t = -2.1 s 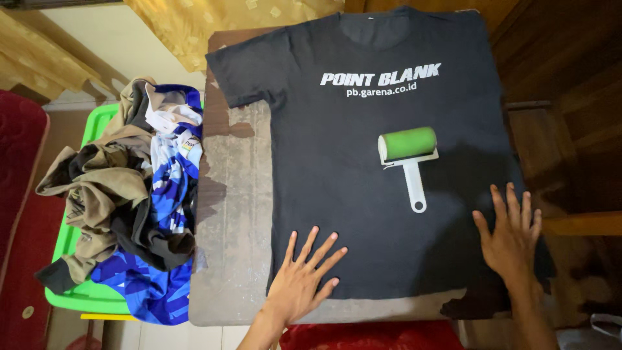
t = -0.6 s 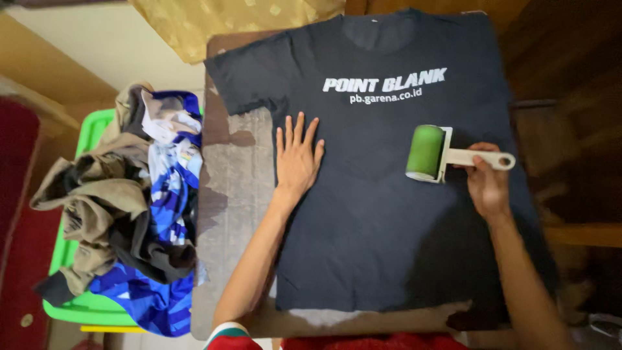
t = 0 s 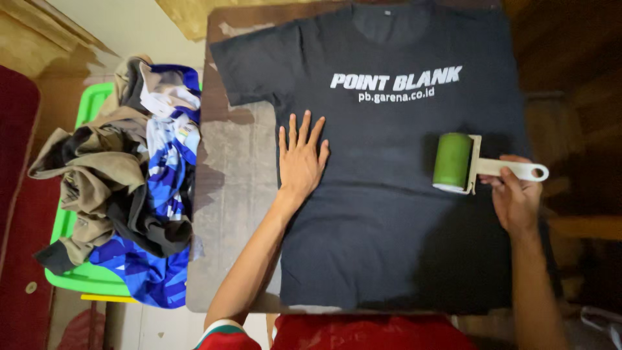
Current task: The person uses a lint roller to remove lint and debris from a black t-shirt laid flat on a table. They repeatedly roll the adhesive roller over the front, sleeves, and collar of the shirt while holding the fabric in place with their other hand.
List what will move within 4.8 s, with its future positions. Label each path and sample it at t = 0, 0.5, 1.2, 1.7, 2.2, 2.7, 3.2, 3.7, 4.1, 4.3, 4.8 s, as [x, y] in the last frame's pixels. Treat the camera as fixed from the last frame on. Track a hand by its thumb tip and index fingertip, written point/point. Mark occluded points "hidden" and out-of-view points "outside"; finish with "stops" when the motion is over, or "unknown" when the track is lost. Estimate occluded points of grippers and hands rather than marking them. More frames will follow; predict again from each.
green and white lint roller: [470, 164] [458, 168] [325, 81] [317, 24] [317, 24] [309, 16] [309, 20] [308, 57] [307, 77] [306, 107] [303, 110]
left hand: [326, 144]/[321, 118] [312, 112]/[313, 91] [294, 69]/[292, 49] [293, 71]/[284, 50] [291, 68]/[285, 50] [290, 68]/[284, 49] [291, 69]/[285, 51] [277, 66]/[277, 48] [283, 85]/[278, 66] [279, 83]/[279, 64] [276, 82]/[278, 64]
right hand: [503, 170]/[502, 163] [471, 183]/[470, 172] [322, 97]/[320, 84] [313, 37]/[314, 30] [313, 33]/[314, 30] [302, 29]/[302, 26] [298, 30]/[301, 28] [295, 70]/[301, 70] [291, 100]/[299, 97] [285, 130]/[297, 129] [283, 135]/[290, 130]

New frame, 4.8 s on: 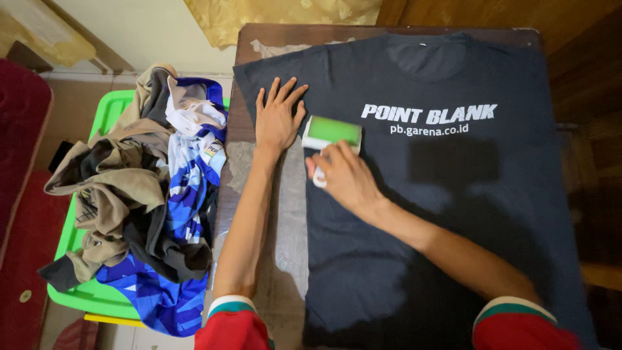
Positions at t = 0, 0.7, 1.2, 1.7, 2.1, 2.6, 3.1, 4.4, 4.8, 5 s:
green and white lint roller: [331, 139] [356, 50] [351, 61] [354, 98] [366, 54] [367, 59] [348, 50] [355, 134] [349, 152] [340, 170]
left hand: [302, 105]/[304, 86] [302, 102]/[304, 84] [308, 102]/[307, 82] [323, 99]/[317, 78] [322, 99]/[320, 78] [322, 101]/[321, 80] [321, 100]/[318, 80] [308, 108]/[320, 94] [317, 127]/[321, 112] [316, 125]/[320, 111]
right hand: [311, 166]/[317, 161] [336, 67]/[344, 68] [341, 82]/[344, 80] [348, 113]/[351, 110] [357, 72]/[359, 70] [366, 78]/[363, 77] [344, 69]/[342, 69] [345, 158]/[350, 156] [322, 174]/[332, 172] [313, 193]/[324, 190]

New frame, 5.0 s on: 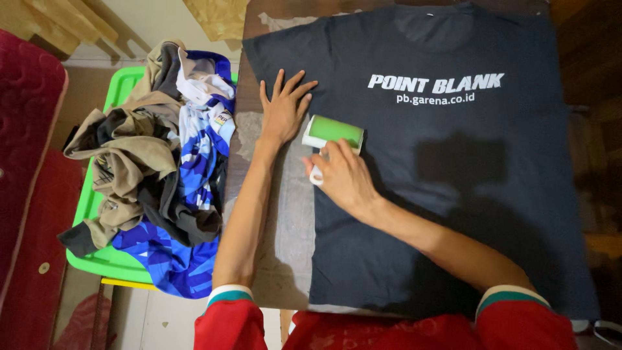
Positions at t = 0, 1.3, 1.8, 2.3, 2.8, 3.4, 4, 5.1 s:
green and white lint roller: [332, 139] [345, 16] [356, 12] [379, 9] [366, 12] [347, 5] [351, 24] [348, 17]
left hand: [310, 96]/[315, 82] [313, 91]/[321, 62] [330, 66]/[322, 43] [332, 65]/[324, 42] [331, 66]/[324, 44] [331, 65]/[316, 41] [330, 66]/[314, 38] [330, 69]/[312, 38]
right hand: [306, 162]/[317, 159] [337, 34]/[337, 32] [349, 31]/[350, 26] [369, 17]/[376, 19] [363, 16]/[364, 24] [337, 35]/[343, 30] [353, 25]/[358, 32] [341, 30]/[346, 28]

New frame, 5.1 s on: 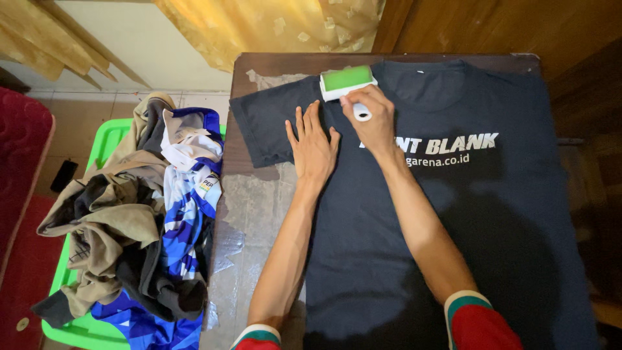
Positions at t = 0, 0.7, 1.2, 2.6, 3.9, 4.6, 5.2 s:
green and white lint roller: [350, 87] [348, 92] [347, 89] [345, 96] [344, 139] [347, 171] [348, 117]
left hand: [333, 130]/[314, 102] [332, 131]/[314, 103] [333, 130]/[313, 102] [329, 130]/[312, 102] [301, 156]/[305, 137] [303, 158]/[307, 152] [308, 153]/[299, 151]
right hand: [343, 99]/[348, 97] [341, 102]/[347, 102] [339, 98]/[344, 98] [336, 107]/[343, 104] [352, 175]/[337, 153] [346, 197]/[340, 180] [361, 136]/[344, 126]

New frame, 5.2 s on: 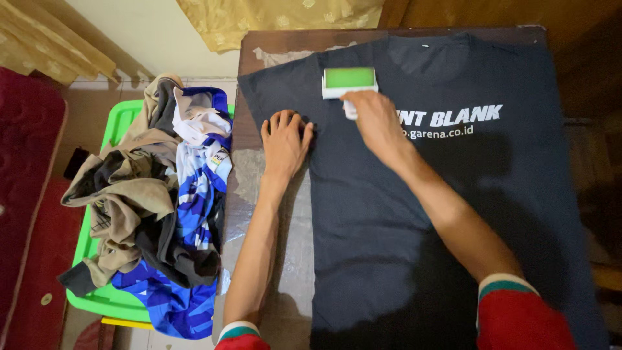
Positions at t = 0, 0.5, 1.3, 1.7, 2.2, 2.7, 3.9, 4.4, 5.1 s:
green and white lint roller: [350, 87] [358, 62] [373, 51] [379, 103] [380, 94] [387, 174] [395, 247] [396, 267] [353, 150]
left hand: [311, 126]/[301, 124] [332, 115]/[328, 96] [345, 113]/[339, 90] [338, 112]/[336, 91] [346, 135]/[341, 111] [350, 141]/[344, 116] [361, 181]/[359, 155] [362, 185]/[357, 158] [316, 149]/[320, 129]
right hand: [362, 107]/[346, 96] [374, 88]/[355, 64] [388, 70]/[368, 55] [397, 128]/[374, 111] [396, 123]/[376, 105] [407, 208]/[389, 189] [425, 281]/[404, 266] [418, 303]/[405, 290] [370, 169]/[363, 158]

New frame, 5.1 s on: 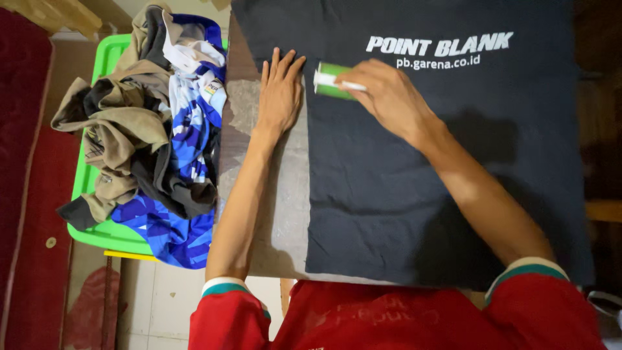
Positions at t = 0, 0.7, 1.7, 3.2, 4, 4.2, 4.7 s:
green and white lint roller: [338, 83] [323, 73] [332, 193] [376, 113] stops
black Point Blank t-shirt: [440, 129] [440, 129] [440, 129] [438, 104] [438, 89] [445, 87] [445, 87]
left hand: [298, 80]/[302, 56] [294, 81]/[302, 54] [309, 78]/[300, 54] [348, 20]/outside [318, 135]/[318, 104] [317, 152]/[317, 122] [324, 172]/[327, 144]
right hand: [350, 94]/[342, 80] [329, 91]/[324, 79] [351, 200]/[335, 194] [531, 19]/outside [471, 109]/[495, 78] [507, 115]/[536, 93] [393, 156]/[371, 147]

